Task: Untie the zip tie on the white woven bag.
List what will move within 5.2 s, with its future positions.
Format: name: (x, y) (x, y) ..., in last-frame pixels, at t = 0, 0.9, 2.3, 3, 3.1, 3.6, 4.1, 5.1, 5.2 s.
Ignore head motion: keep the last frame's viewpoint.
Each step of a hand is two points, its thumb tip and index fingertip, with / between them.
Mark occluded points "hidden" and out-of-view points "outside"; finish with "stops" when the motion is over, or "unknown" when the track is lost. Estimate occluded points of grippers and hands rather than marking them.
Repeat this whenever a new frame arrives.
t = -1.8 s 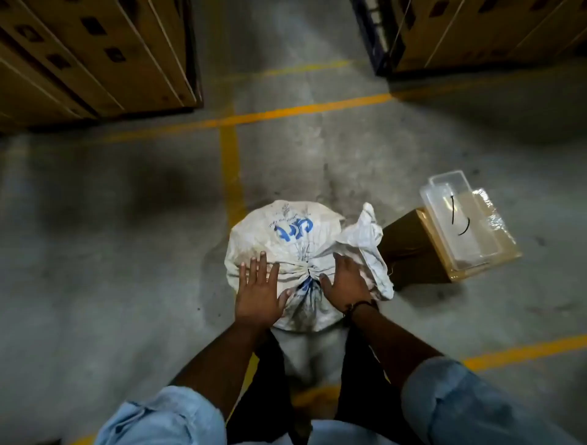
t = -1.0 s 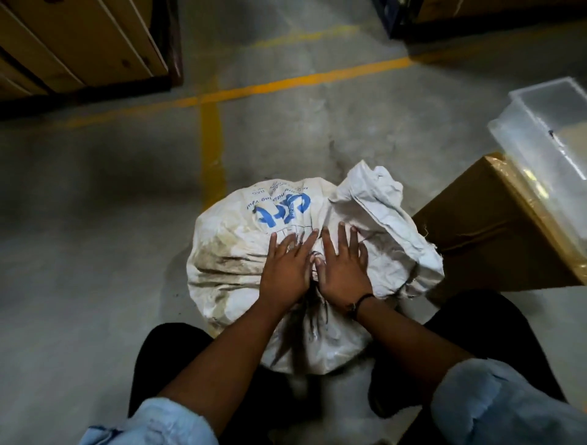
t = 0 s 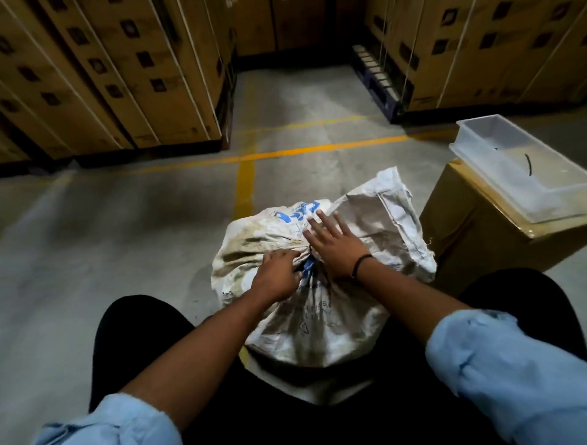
white woven bag with blue print: (307, 275) (294, 277) (289, 271) (291, 270) (291, 271) (292, 270) (285, 266) (279, 253) (280, 257)
black zip tie: hidden (298, 262) (298, 262) (298, 262) (298, 262) (298, 262) (290, 246) (289, 252) (289, 255)
left hand: (301, 274)/(297, 254) (310, 268)/(287, 245) (302, 266)/(299, 258) (230, 214)/(226, 195) (271, 205)/(281, 186) (284, 262)/(286, 231) (284, 252)/(285, 244) (283, 239)/(287, 252) (286, 246)/(287, 261)
right hand: (317, 256)/(307, 228) (296, 293)/(300, 281) (284, 245)/(290, 245) (294, 243)/(300, 248) (294, 242)/(298, 244) (304, 232)/(306, 208) (289, 238)/(291, 234) (290, 254)/(286, 253) (289, 255)/(286, 256)

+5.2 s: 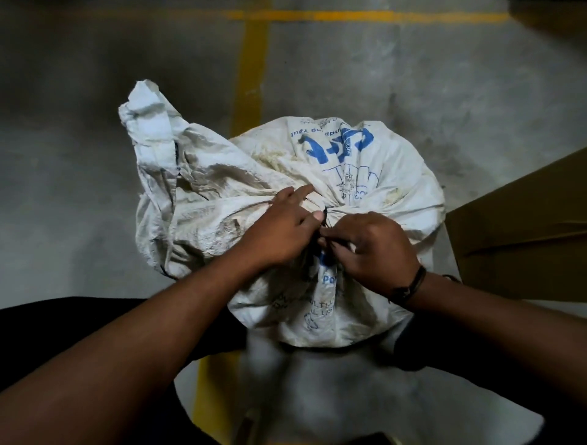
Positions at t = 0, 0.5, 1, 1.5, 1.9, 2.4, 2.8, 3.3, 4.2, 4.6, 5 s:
white woven bag with blue print: (307, 228) (308, 232) (306, 238) (310, 242) (314, 245) stops
left hand: (322, 215)/(317, 236) (318, 224)/(314, 228) (315, 229)/(314, 231) (301, 220)/(313, 218) (319, 220)/(318, 221) (325, 228)/(312, 219) (315, 231)/(308, 224) (322, 227)/(313, 225) (321, 227)/(314, 230) (324, 232)/(316, 236) (323, 238)/(316, 238)
right hand: (327, 239)/(323, 238) (332, 207)/(330, 200) (328, 211)/(326, 209) (330, 210)/(330, 208) (334, 209)/(332, 208) (330, 212)/(329, 212) stops

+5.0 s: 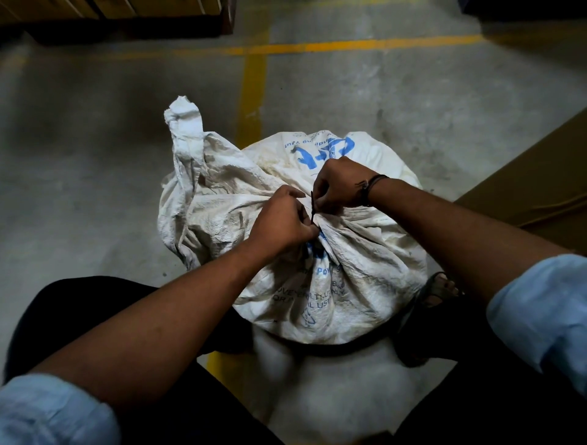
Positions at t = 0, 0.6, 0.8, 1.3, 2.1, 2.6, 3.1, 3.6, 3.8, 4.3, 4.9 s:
black zip tie: (313, 215) (312, 214) (313, 212) (313, 217) (312, 216) (312, 216) (314, 212) (317, 198) (316, 185) (326, 154) outside
left hand: (312, 227)/(307, 228) (312, 221)/(307, 225) (312, 222)/(308, 224) (314, 226)/(306, 226) (315, 228)/(306, 227) (310, 222)/(304, 222) (318, 220)/(310, 203) (315, 204)/(321, 199) (315, 183)/(314, 179) (314, 138)/(322, 125) outside
right hand: (319, 205)/(317, 205) (319, 205)/(316, 206) (320, 205)/(318, 206) (320, 204)/(317, 204) (320, 203)/(316, 204) (319, 205)/(315, 205) (316, 214)/(316, 208) (321, 196)/(322, 196) (323, 195)/(318, 183) (336, 172)/(335, 184) outside

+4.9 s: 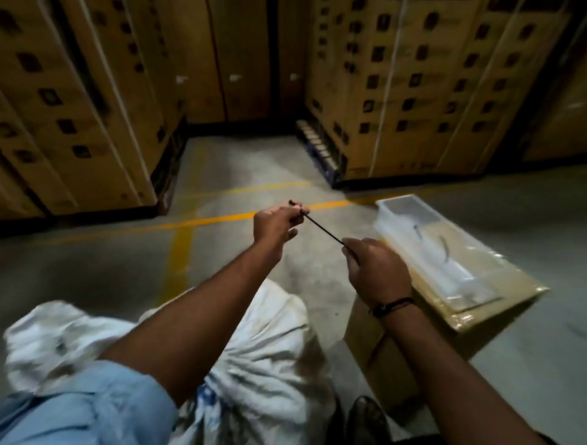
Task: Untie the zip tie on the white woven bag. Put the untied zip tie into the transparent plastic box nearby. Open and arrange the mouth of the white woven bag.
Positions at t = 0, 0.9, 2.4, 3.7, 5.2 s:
white woven bag with blue print: (225, 367) (225, 367) (211, 381) (208, 379) (215, 367)
black zip tie: (321, 228) (424, 228) hidden hidden hidden
left hand: (299, 210)/(303, 208) (416, 201)/(410, 201) (160, 363)/(165, 351) (156, 275)/(144, 263) (139, 298)/(145, 276)
right hand: (346, 250)/(344, 241) (454, 239)/(454, 238) (180, 369)/(184, 322) (198, 339)/(192, 329) (208, 321)/(212, 284)

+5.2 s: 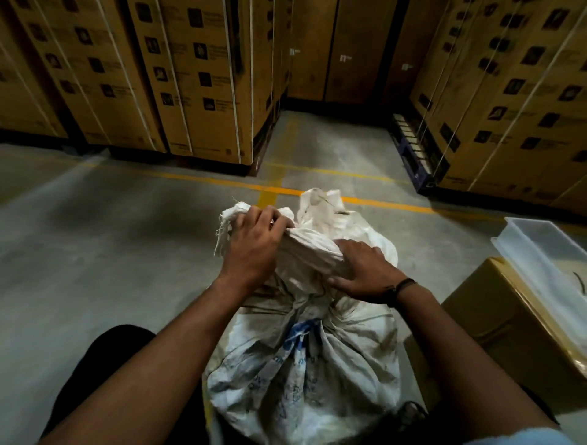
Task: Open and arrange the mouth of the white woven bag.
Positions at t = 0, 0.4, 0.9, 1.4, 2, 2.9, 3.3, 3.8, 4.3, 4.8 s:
white woven bag with blue print: (307, 321) (314, 319) (307, 314) (309, 315) (313, 319) (307, 314) (311, 302) (307, 323) (309, 325) (309, 316)
left hand: (276, 242)/(286, 225) (299, 254)/(313, 213) (283, 250)/(301, 239) (295, 245)/(305, 220) (293, 249)/(305, 253) (290, 259)/(297, 250) (292, 238)/(300, 227) (302, 276)/(312, 266) (310, 260)/(312, 246) (291, 243)/(307, 218)
right hand: (328, 279)/(331, 249) (354, 259)/(347, 235) (354, 288)/(336, 252) (371, 262)/(362, 227) (338, 292)/(338, 238) (323, 304)/(323, 261) (340, 275)/(337, 246) (347, 280)/(346, 282) (327, 279)/(323, 236) (337, 265)/(328, 213)

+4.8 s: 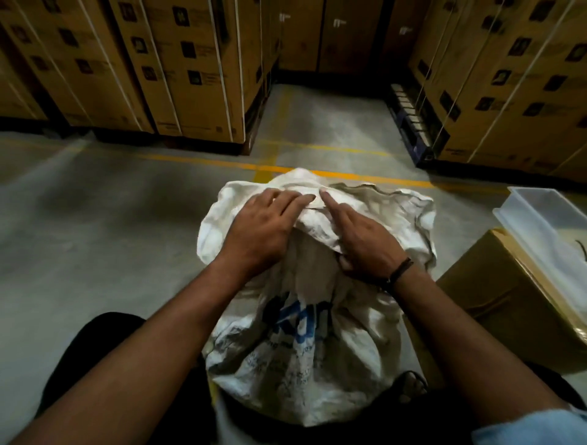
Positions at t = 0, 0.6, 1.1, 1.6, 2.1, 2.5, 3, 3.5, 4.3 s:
white woven bag with blue print: (307, 295) (315, 276) (313, 293) (312, 289) (308, 290) (307, 289) (313, 273) (308, 294) (312, 291)
left hand: (286, 221)/(302, 194) (322, 205)/(323, 166) (309, 222)/(312, 186) (291, 234)/(305, 215) (311, 246)/(315, 227) (281, 260)/(259, 240) (262, 210)/(243, 197) (279, 242)/(307, 230) (323, 264)/(332, 254)
right hand: (335, 242)/(325, 188) (366, 196)/(346, 163) (337, 233)/(326, 209) (333, 239)/(321, 220) (332, 268)/(327, 262) (338, 262)/(341, 242) (357, 278)/(344, 248) (342, 281)/(340, 249) (329, 291)/(325, 274)

